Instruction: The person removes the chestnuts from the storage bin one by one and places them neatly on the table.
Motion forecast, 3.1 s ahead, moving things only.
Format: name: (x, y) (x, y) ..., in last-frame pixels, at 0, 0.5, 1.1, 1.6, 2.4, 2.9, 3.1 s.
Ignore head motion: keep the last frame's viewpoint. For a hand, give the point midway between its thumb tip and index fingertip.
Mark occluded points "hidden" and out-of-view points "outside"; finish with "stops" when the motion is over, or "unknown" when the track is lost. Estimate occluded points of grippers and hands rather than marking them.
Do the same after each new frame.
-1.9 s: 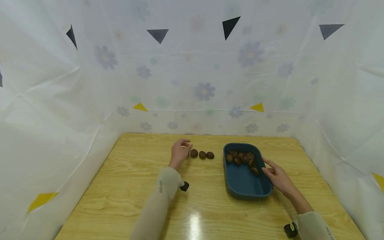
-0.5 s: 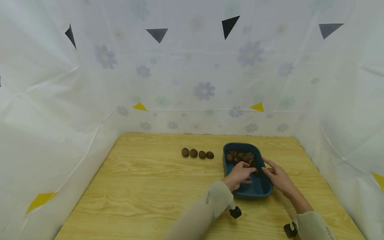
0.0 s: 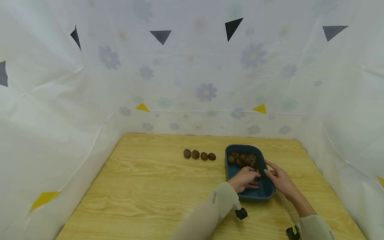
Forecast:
brown chestnut: (257, 173) (260, 179) (262, 183) (257, 174) (251, 164) (240, 157) (233, 155)
left hand: (261, 173) (265, 176) (268, 179) (266, 174) (261, 166) (248, 157) (241, 154)

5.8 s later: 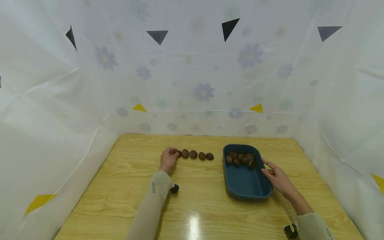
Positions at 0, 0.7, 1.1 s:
left hand: (179, 152) (177, 150) (192, 143)

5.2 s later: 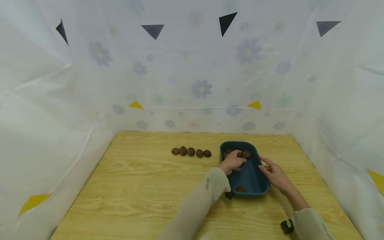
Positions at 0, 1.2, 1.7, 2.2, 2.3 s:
brown chestnut: (243, 159) (248, 164) (245, 158) (235, 150) (231, 149)
left hand: (246, 156) (256, 165) (252, 160) (244, 151) (242, 149)

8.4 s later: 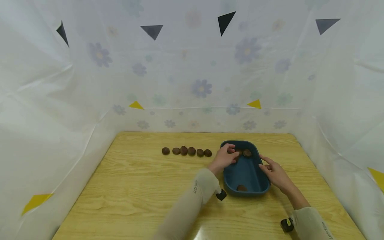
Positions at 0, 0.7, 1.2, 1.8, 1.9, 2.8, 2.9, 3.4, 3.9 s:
left hand: (239, 149) (237, 151) (245, 158) (246, 157) (246, 156) (249, 161) (249, 160) (248, 160) (248, 155)

